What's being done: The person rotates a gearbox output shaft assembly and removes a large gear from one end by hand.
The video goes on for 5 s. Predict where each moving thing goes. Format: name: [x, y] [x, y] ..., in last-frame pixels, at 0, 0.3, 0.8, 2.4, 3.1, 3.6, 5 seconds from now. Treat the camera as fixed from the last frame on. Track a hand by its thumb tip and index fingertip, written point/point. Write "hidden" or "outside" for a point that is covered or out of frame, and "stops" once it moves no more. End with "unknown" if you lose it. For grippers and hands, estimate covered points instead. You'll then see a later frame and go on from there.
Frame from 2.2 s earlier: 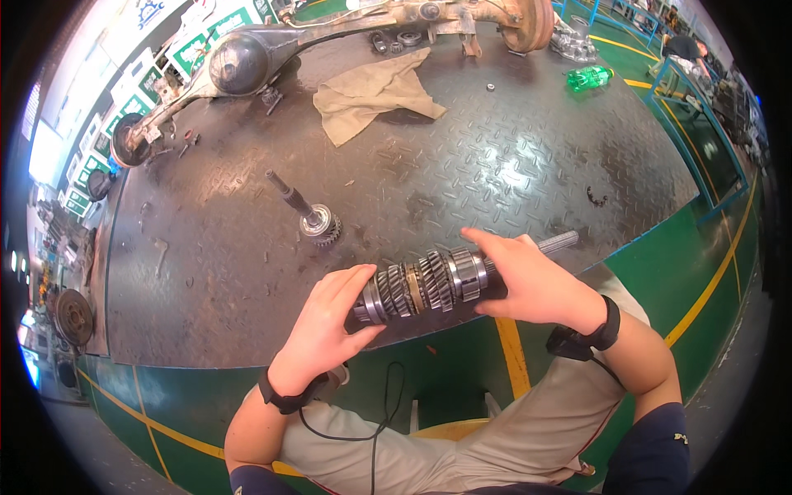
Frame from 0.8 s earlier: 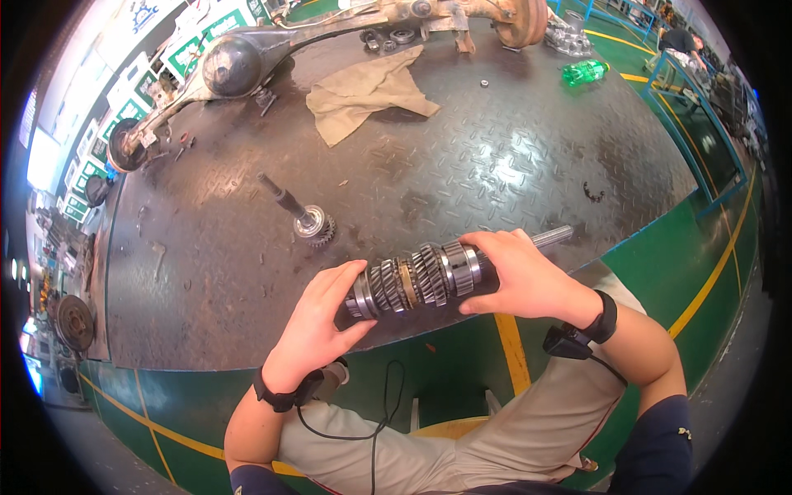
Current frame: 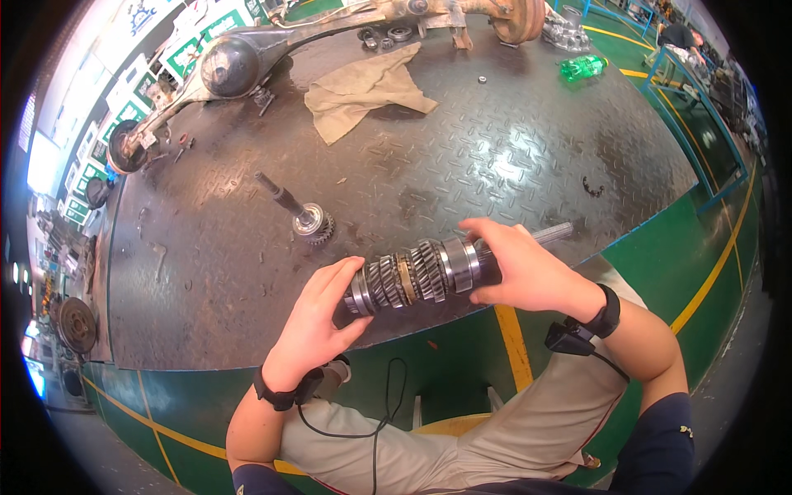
steel output shaft with gears: [427, 272] [428, 272] [429, 273] [428, 281] [429, 282] [425, 281] [454, 246]
left hand: [365, 316]/[361, 259] [365, 315]/[362, 259] [367, 315]/[364, 261] [370, 322]/[363, 271] [371, 323]/[365, 271] [371, 320]/[363, 267] [396, 287]/[383, 245]
right hand: [464, 289]/[464, 225] [465, 292]/[461, 220] [461, 288]/[468, 208] [459, 296]/[473, 198] [459, 291]/[476, 191] [467, 304]/[456, 238] [539, 244]/[518, 204]

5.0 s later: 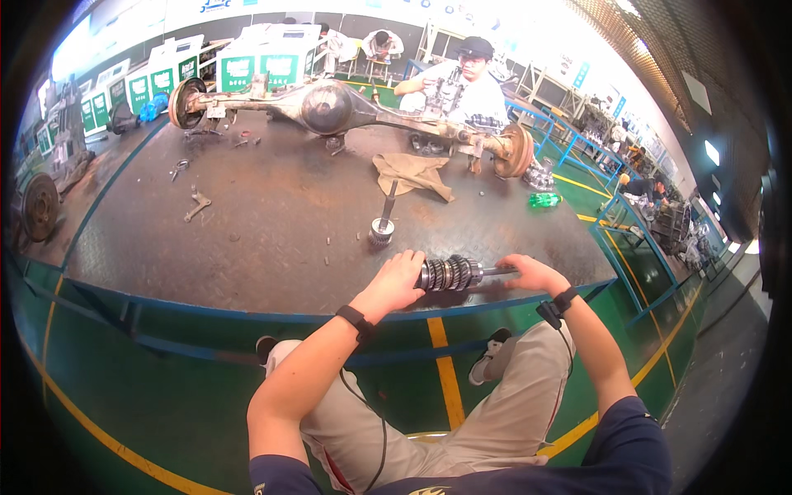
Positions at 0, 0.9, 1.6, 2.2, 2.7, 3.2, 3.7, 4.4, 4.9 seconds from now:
steel output shaft with gears: [458, 273] [446, 277] [430, 271] [436, 272] [437, 272] [438, 274] [444, 277] [440, 275] [452, 275]
left hand: [419, 289]/[422, 258] [404, 292]/[414, 258] [389, 283]/[398, 245] [396, 295]/[395, 246] [404, 297]/[399, 246] [410, 303]/[401, 251] [414, 309]/[400, 258] [416, 308]/[400, 255] [430, 304]/[412, 251]
right hand: [505, 284]/[494, 261] [517, 296]/[517, 261] [464, 280]/[462, 267] [472, 277]/[463, 255] [459, 284]/[461, 251] [457, 286]/[457, 253] [464, 282]/[462, 255] [458, 283]/[456, 260] [466, 284]/[464, 259]

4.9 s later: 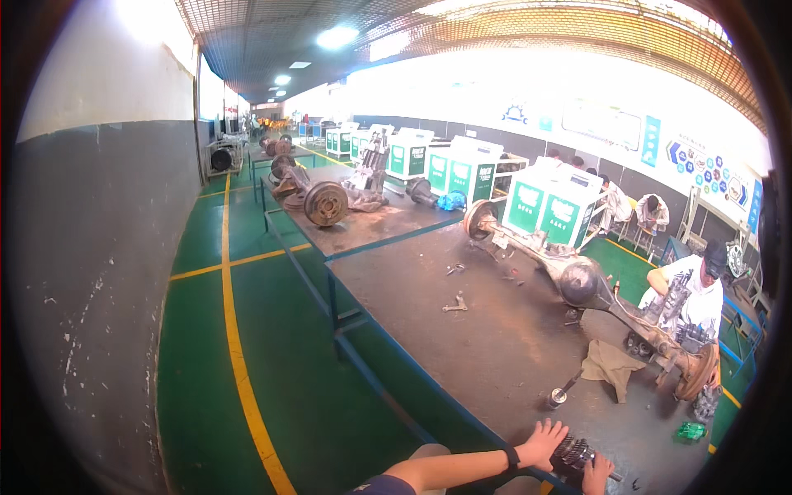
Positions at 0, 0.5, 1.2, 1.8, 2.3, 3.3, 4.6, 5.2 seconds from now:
steel output shaft with gears: [577, 457] [578, 457] [568, 456] [566, 453] stops
left hand: [544, 465]/[566, 422] [542, 465]/[565, 425] [538, 464]/[558, 423] [532, 460]/[558, 422] [530, 460]/[554, 425] [530, 460]/[554, 423] [524, 462]/[546, 425] [527, 460]/[547, 425]

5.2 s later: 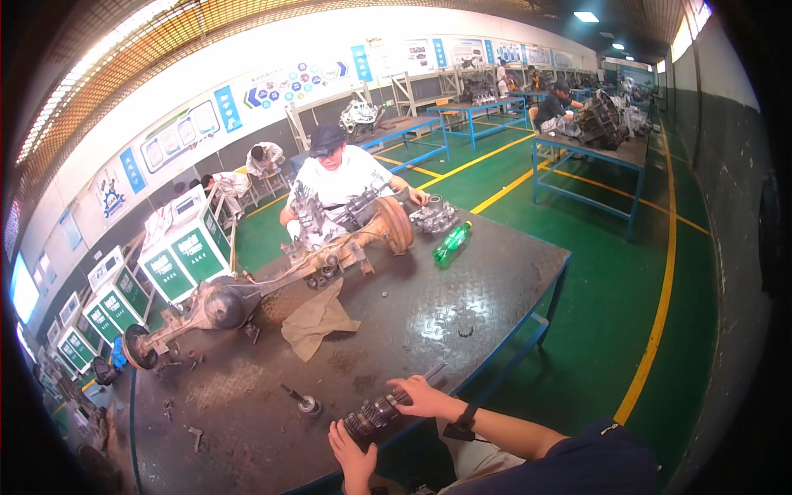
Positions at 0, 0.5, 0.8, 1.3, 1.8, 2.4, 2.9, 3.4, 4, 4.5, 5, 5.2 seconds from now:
steel output shaft with gears: [380, 412] [379, 413] [378, 413] [380, 411] [379, 413] [388, 403] [387, 403] [387, 403] [390, 399] [390, 400] [385, 404] [381, 409]
right hand: [397, 403]/[388, 380] [394, 400]/[388, 381] [394, 399]/[387, 383] [399, 405]/[388, 383] [396, 403]/[388, 386] [409, 399]/[394, 376] [412, 398]/[394, 379] [410, 393]/[396, 376] [411, 395]/[395, 376] stops

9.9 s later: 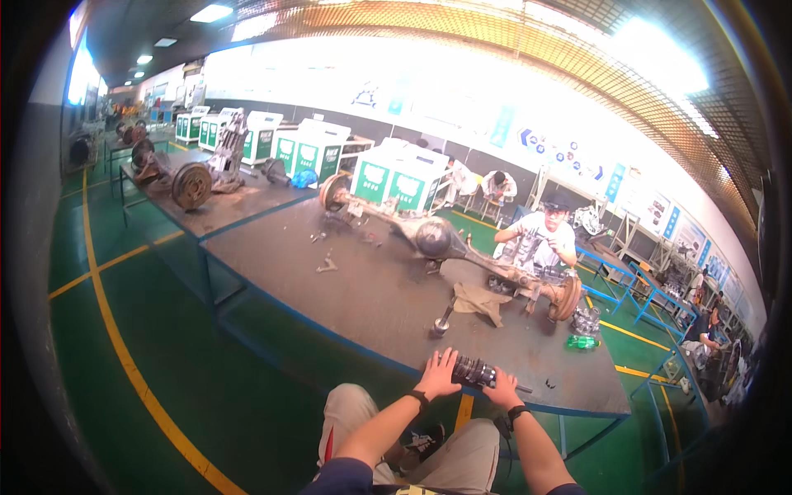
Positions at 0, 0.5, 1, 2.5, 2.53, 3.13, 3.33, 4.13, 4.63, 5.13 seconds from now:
left hand: [457, 384]/[454, 348] [457, 386]/[455, 350] [455, 386]/[454, 349] [453, 401]/[458, 365] [453, 401]/[458, 365] [446, 393]/[456, 361] [447, 392]/[457, 358] [451, 399]/[456, 369] [450, 400]/[452, 367] [438, 396]/[441, 360]
right hand: [481, 386]/[494, 363] [480, 383]/[492, 364] [479, 383]/[491, 366] [485, 396]/[497, 375] [484, 397]/[497, 375] [485, 398]/[496, 373] [488, 401]/[499, 375] [489, 407]/[503, 384] [492, 394]/[500, 383] [478, 388]/[487, 367]

